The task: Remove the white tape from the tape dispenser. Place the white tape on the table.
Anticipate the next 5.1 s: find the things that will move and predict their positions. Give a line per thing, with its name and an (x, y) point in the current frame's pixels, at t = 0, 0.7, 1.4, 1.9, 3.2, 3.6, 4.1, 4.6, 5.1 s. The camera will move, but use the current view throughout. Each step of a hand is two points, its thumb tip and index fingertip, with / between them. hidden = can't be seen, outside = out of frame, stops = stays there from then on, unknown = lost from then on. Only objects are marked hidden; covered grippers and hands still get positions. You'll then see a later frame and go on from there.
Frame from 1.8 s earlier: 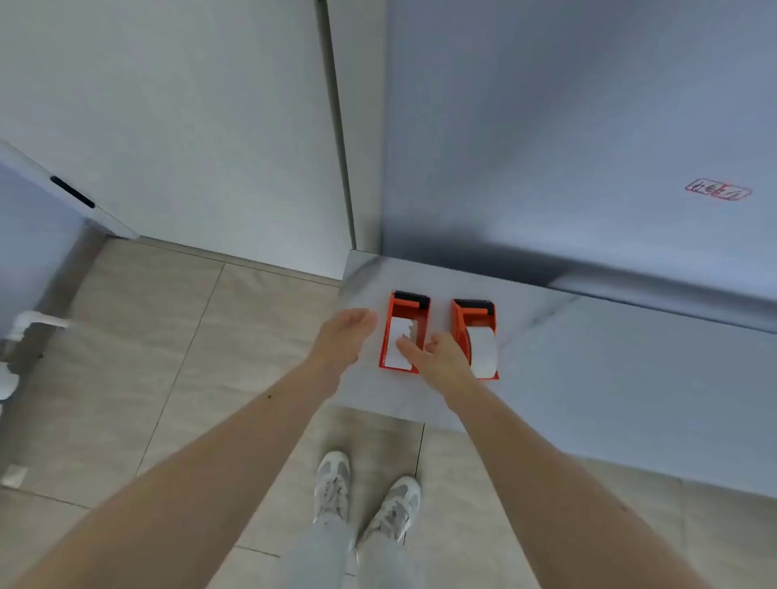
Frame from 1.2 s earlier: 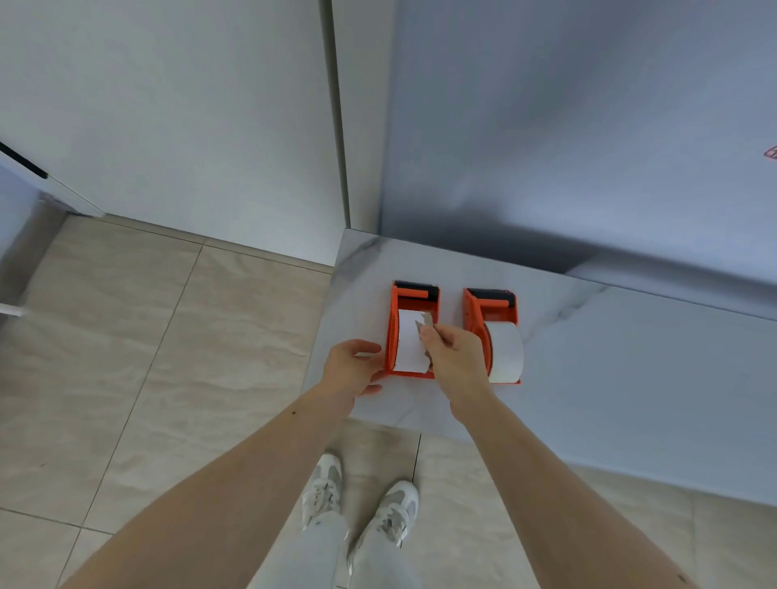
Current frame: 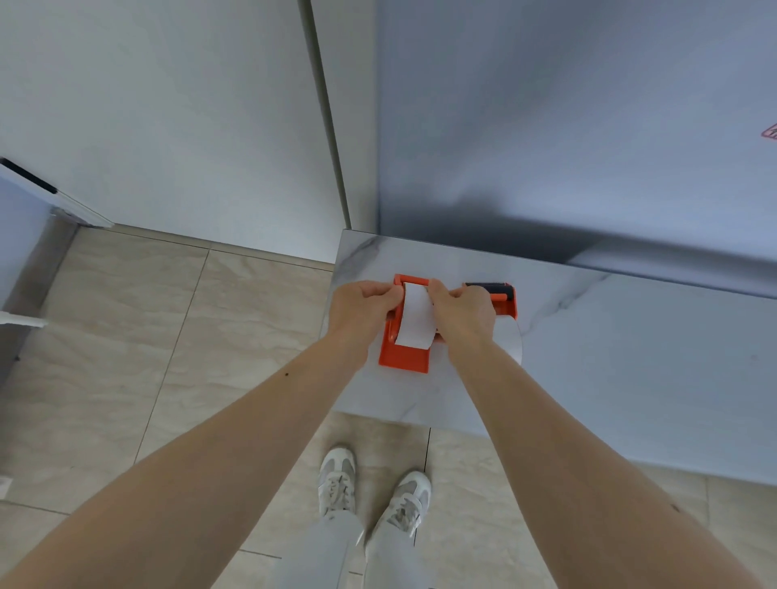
orange tape dispenser: (408, 328) (437, 322) stops
white tape roll: (416, 316) (505, 293) outside outside outside outside outside outside outside
left hand: (397, 286)/(399, 289) (452, 220)/(456, 232) outside outside outside outside outside outside outside
right hand: (437, 277)/(437, 299) (521, 249)/(514, 268) outside outside outside outside outside outside outside

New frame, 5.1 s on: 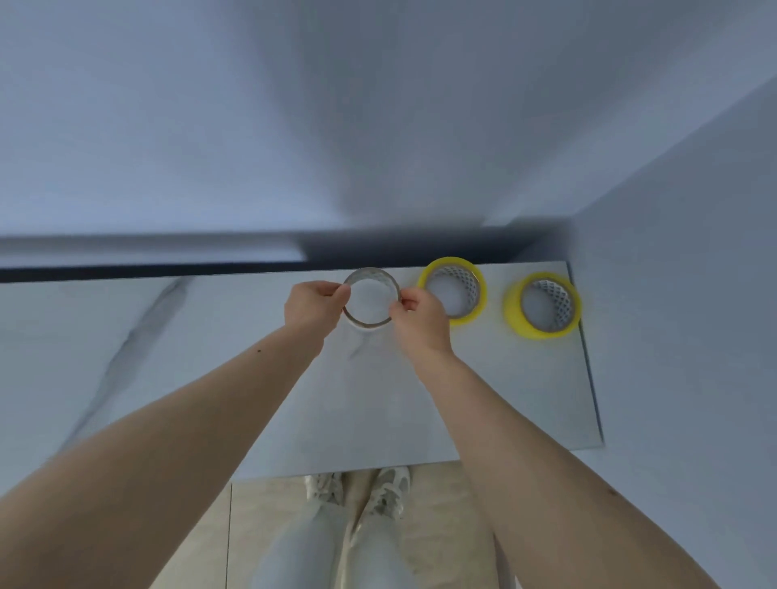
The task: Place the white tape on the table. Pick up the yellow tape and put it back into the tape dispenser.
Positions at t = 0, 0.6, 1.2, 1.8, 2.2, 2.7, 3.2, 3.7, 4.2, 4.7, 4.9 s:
yellow tape roll: (452, 290) (452, 290) (451, 285) (410, 258) (378, 257) (196, 341) outside outside outside hidden hidden
left hand: (347, 285)/(348, 288) (342, 293)/(338, 297) (344, 267)/(342, 269) (397, 234)/(401, 243) (350, 246)/(365, 232) (84, 321)/(170, 303) outside outside outside unknown
right hand: (396, 302)/(391, 299) (424, 313)/(427, 299) (444, 296)/(443, 293) (424, 259)/(427, 248) (364, 271)/(414, 208) (109, 367)/(169, 240) outside outside unknown

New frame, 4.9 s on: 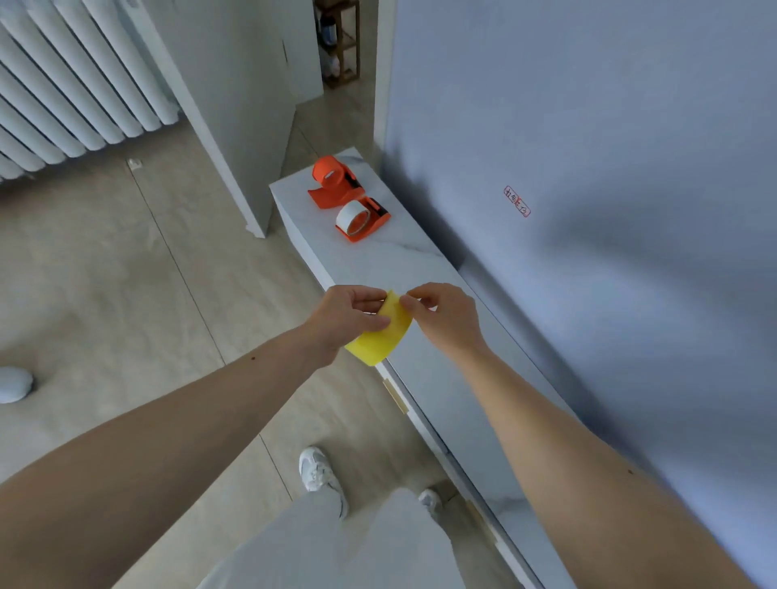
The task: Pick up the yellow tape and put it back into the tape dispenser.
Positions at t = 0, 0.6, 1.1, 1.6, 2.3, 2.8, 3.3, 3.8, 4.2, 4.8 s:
yellow tape roll: (380, 329) (339, 241) (307, 172) (274, 153) (317, 163) (331, 180) (331, 175) (331, 176) (328, 173) (326, 181)
left hand: (387, 326)/(388, 298) (344, 235)/(349, 215) (312, 165)/(320, 154) (279, 149)/(294, 140) (322, 149)/(331, 151) (330, 165)/(340, 162) (330, 159)/(339, 160) (330, 163)/(338, 159) (331, 162)/(343, 165) (328, 165)/(329, 169)
right hand: (405, 299)/(403, 303) (371, 211)/(370, 222) (323, 152)/(326, 159) (292, 136)/(294, 140) (345, 152)/(339, 153) (361, 176)/(360, 185) (361, 171)/(359, 178) (360, 174)/(356, 176) (358, 171)/(351, 170) (353, 185)/(349, 194)

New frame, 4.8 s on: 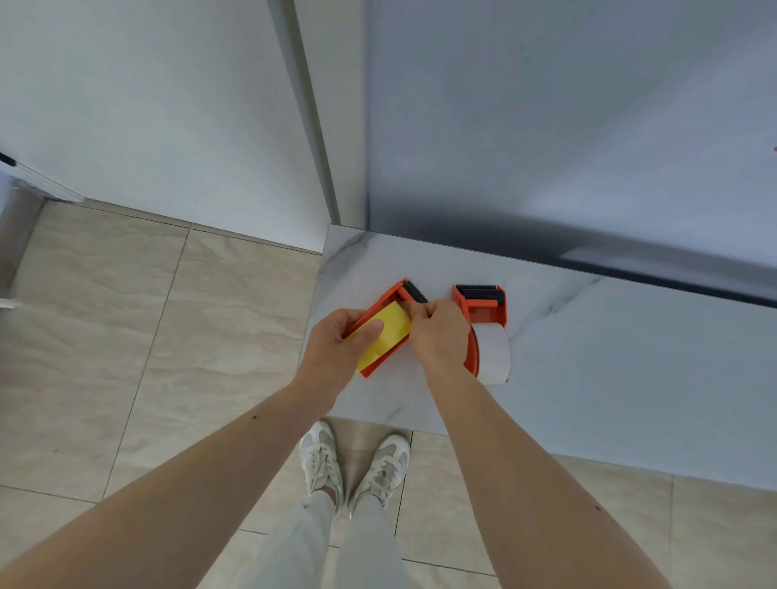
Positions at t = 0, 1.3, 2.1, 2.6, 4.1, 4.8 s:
orange tape dispenser: (386, 324) (382, 317) (377, 330) (370, 342) (351, 260) (361, 272)
yellow tape roll: (382, 335) (369, 327) (349, 333) (331, 342) (319, 279) (336, 285)
left hand: (377, 319)/(376, 316) (375, 347)/(363, 297) (374, 345)/(342, 324) (360, 357)/(333, 341) (294, 233)/(305, 247) (336, 236)/(325, 260)
right hand: (417, 298)/(417, 312) (417, 286)/(420, 294) (444, 262)/(439, 266) (501, 234)/(492, 244) (431, 327)/(410, 307) (391, 318)/(365, 323)

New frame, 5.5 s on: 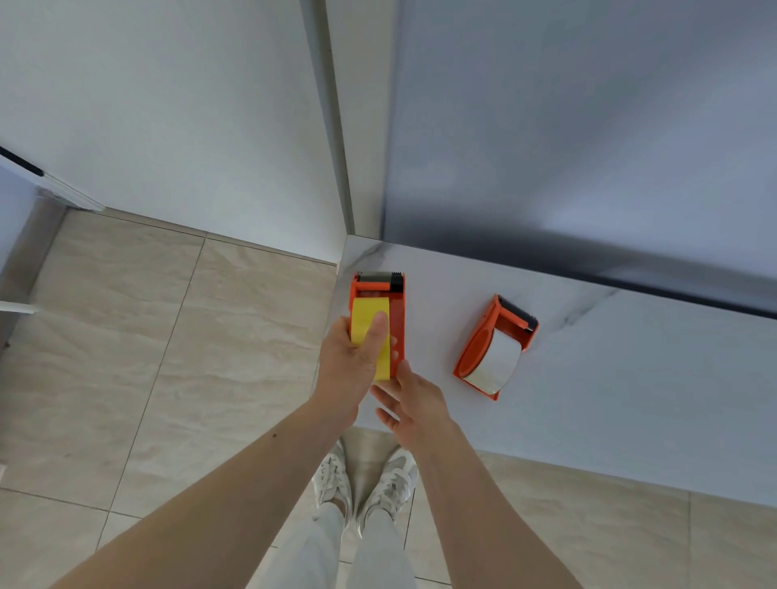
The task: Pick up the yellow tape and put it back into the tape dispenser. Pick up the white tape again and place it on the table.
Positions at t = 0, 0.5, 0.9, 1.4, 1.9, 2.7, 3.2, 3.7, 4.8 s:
orange tape dispenser: (381, 321) (393, 317) (394, 322) (394, 327) (395, 330) (428, 351) stops
orange tape dispenser: (497, 345) (497, 345) (497, 345) (497, 345) (497, 345) (530, 356) (513, 360) (499, 354) (482, 359)
white tape roll: (494, 362) (494, 362) (494, 362) (494, 362) (494, 362) (520, 371) (512, 381) (499, 374) (504, 355)
yellow tape roll: (370, 335) (387, 334) (387, 339) (386, 345) (385, 347) (394, 351) stops
left hand: (385, 309)/(378, 322) (404, 313)/(390, 325) (405, 319)/(392, 331) (404, 330)/(377, 337) (393, 323)/(367, 325) (491, 333)/(496, 349) (472, 371)/(475, 357) (462, 364)/(457, 350) (441, 392)/(445, 387)
right hand: (400, 360)/(382, 369) (408, 358)/(388, 364) (403, 364)/(386, 369) (410, 368)/(383, 373) (430, 370)/(407, 385) (510, 360)/(500, 374) (494, 370)/(495, 372) (486, 363)/(485, 367) (499, 317)/(507, 333)

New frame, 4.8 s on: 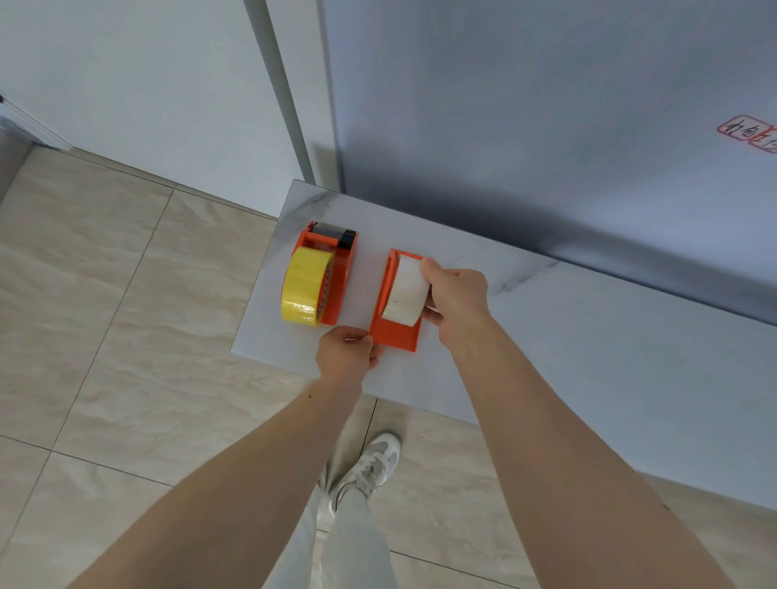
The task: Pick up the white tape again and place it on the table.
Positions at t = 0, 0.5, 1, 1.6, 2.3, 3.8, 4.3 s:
white tape roll: (407, 290) (407, 291) (431, 301) (477, 292) (716, 265) outside outside
left hand: (366, 341)/(369, 336) (360, 300)/(366, 306) (386, 277)/(385, 275) (416, 232)/(401, 226) outside/(673, 255) outside outside
right hand: (422, 265)/(427, 281) (421, 262)/(421, 280) (450, 278)/(454, 289) (500, 270)/(497, 271) (749, 358)/(719, 326) unknown

